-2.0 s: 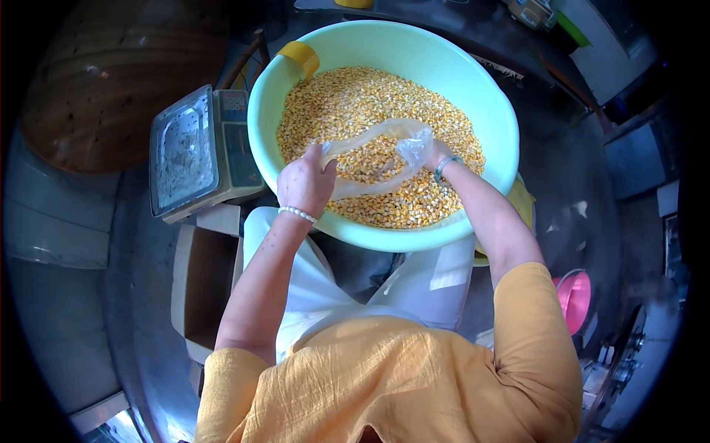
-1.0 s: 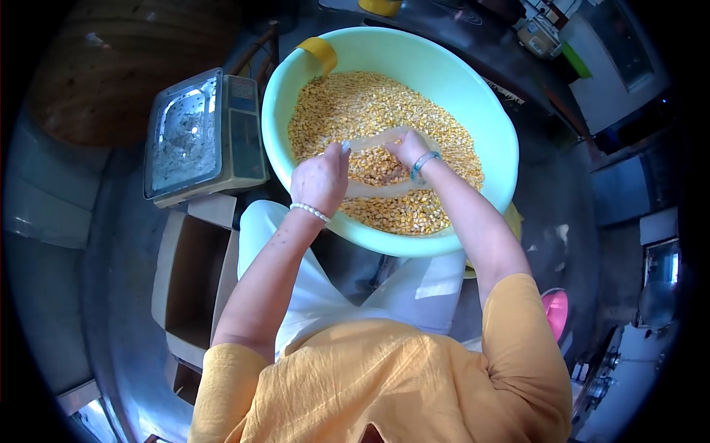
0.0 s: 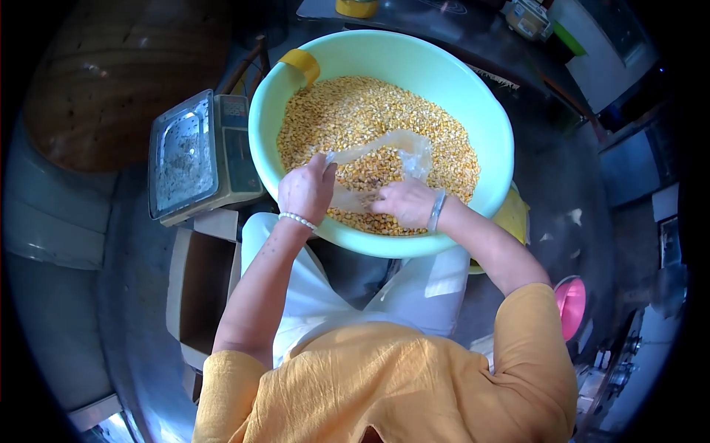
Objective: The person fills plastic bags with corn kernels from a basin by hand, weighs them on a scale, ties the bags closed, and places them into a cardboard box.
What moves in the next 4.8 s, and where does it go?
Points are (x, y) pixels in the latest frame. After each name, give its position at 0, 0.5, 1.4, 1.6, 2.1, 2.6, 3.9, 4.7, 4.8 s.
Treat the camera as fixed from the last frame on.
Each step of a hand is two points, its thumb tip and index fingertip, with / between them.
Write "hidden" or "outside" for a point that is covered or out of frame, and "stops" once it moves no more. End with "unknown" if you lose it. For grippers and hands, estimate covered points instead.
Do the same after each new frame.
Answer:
left hand: (334, 167)/(322, 169) (333, 168)/(320, 175) (333, 163)/(318, 174) (328, 157)/(317, 172) (326, 157)/(319, 167) (325, 156)/(318, 169) (328, 170)/(317, 157) (323, 160)/(314, 154) (322, 156)/(315, 154)
right hand: (393, 206)/(380, 204) (426, 136)/(424, 131) (416, 157)/(423, 157) (429, 134)/(426, 139) (354, 153)/(361, 158) (365, 160)/(356, 159) (405, 155)/(415, 162) (408, 113)/(409, 124) (374, 135)/(382, 146)

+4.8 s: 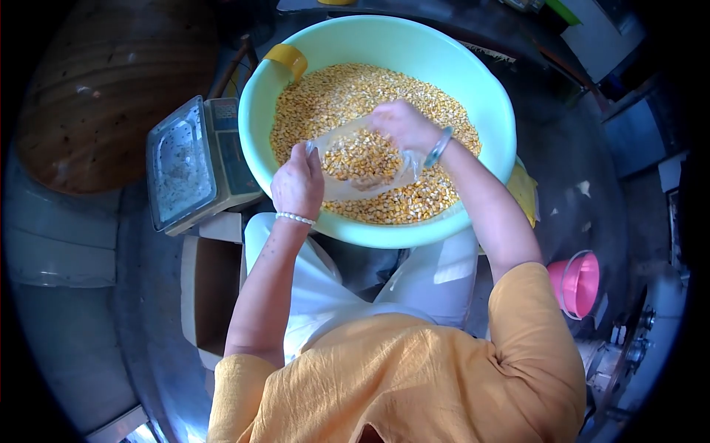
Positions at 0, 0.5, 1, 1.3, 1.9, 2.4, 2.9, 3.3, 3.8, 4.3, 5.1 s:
left hand: (314, 151)/(307, 150) (312, 151)/(307, 152) (313, 151)/(308, 154) (323, 160)/(310, 152) (321, 162)/(309, 152) (321, 162)/(311, 155) (319, 153)/(311, 161) (317, 152)/(311, 160) (315, 152)/(311, 158) (322, 158)/(312, 159) (323, 160)/(313, 164)
right hand: (366, 123)/(375, 134) (319, 161)/(318, 161) (355, 170)/(350, 170) (374, 117)/(364, 119) (402, 138)/(414, 139) (405, 142)/(414, 141) (419, 109)/(419, 114) (339, 142)/(345, 143) (348, 137)/(341, 137) (379, 108)/(370, 104) (396, 138)/(409, 141)

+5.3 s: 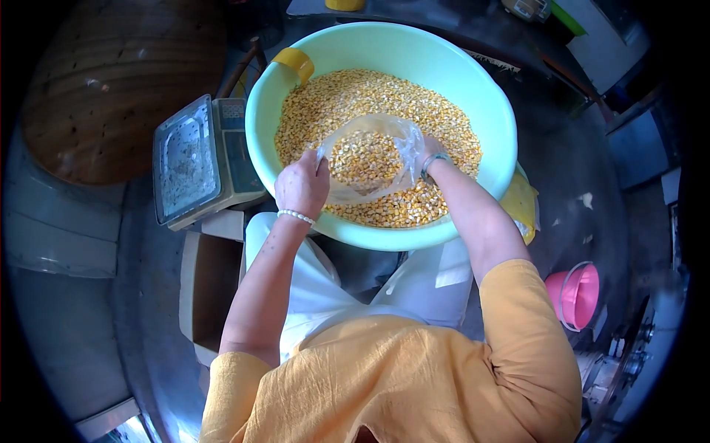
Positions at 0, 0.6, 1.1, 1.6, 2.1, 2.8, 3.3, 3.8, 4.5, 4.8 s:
right hand: (399, 143)/(409, 146) (422, 107)/(425, 119) (354, 134)/(364, 138) (378, 136)/(369, 138) (420, 112)/(418, 107) (396, 143)/(406, 151) (409, 135)/(419, 140) (342, 152)/(352, 154) (363, 120)/(352, 125) (423, 128)/(418, 127)

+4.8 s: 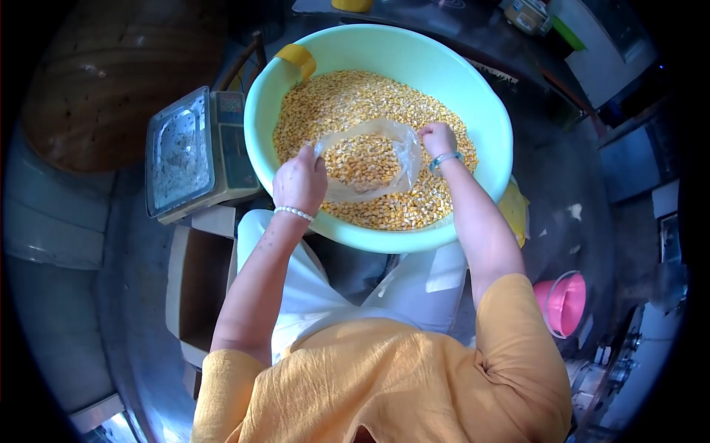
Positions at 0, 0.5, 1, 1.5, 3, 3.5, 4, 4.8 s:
left hand: (320, 161)/(311, 162) (320, 162)/(313, 163) (321, 162)/(313, 164) (321, 161)/(313, 163) (326, 165)/(315, 164) (311, 139)/(312, 145) (326, 146)/(319, 156) (324, 147)/(319, 157)
right hand: (421, 133)/(417, 132) (398, 148)/(406, 153) (400, 153)/(409, 157) (422, 109)/(421, 121) (408, 147)/(411, 137) (404, 130)/(404, 136) (415, 166)/(418, 164) (369, 105)/(377, 116)

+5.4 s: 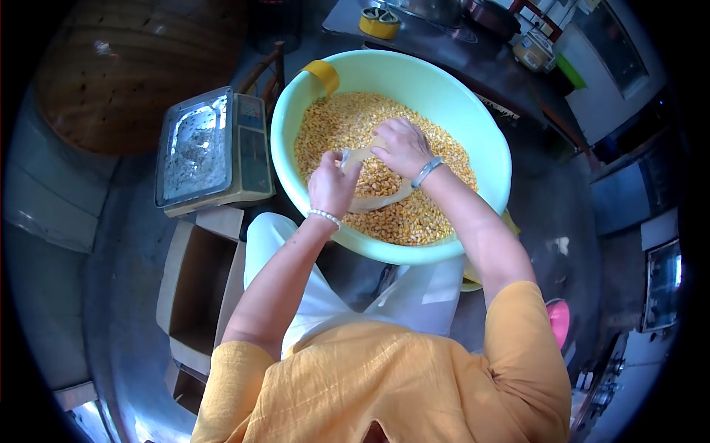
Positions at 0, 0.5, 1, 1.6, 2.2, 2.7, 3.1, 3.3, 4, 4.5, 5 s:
clear plastic bag of corn kernels: (376, 175) (380, 167) (275, 110) (181, 132) (179, 136) (182, 135) (186, 134) (195, 131) (184, 135) stops
left hand: (354, 164)/(341, 163) (348, 154)/(350, 158) (219, 109)/(227, 109) (157, 151)/(161, 150) (174, 169)/(167, 168) (185, 169)/(182, 172) (173, 109)/(178, 118) (183, 81)/(182, 86) (355, 206)/(350, 200) (359, 223)/(349, 214) (361, 220)/(349, 212)
right hand: (375, 151)/(379, 133) (413, 122)/(412, 128) (299, 36)/(298, 42) (176, 78)/(179, 81) (170, 114)/(160, 112) (228, 148)/(214, 149) (358, 187)/(345, 186) (377, 197)/(364, 196) (376, 214)/(373, 213) (373, 211)/(370, 208) (374, 206)/(368, 202)

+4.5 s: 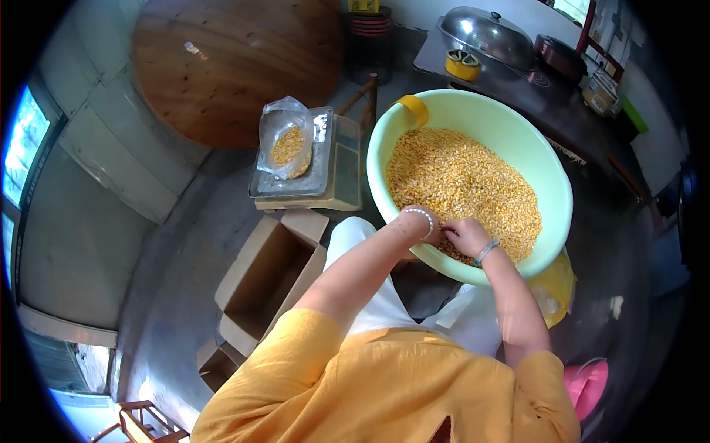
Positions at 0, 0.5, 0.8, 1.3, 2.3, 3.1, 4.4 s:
left hand: (433, 240)/(426, 233) (436, 239)/(426, 231) (435, 239)/(424, 233) (435, 238)/(427, 230) (432, 207)/(435, 195) (295, 144)/(294, 131) (286, 129)/(283, 133)
right hand: (447, 232)/(445, 229) (448, 228)/(444, 224) (448, 222)/(444, 219) (449, 223)/(445, 221) (441, 200)/(438, 199) stops

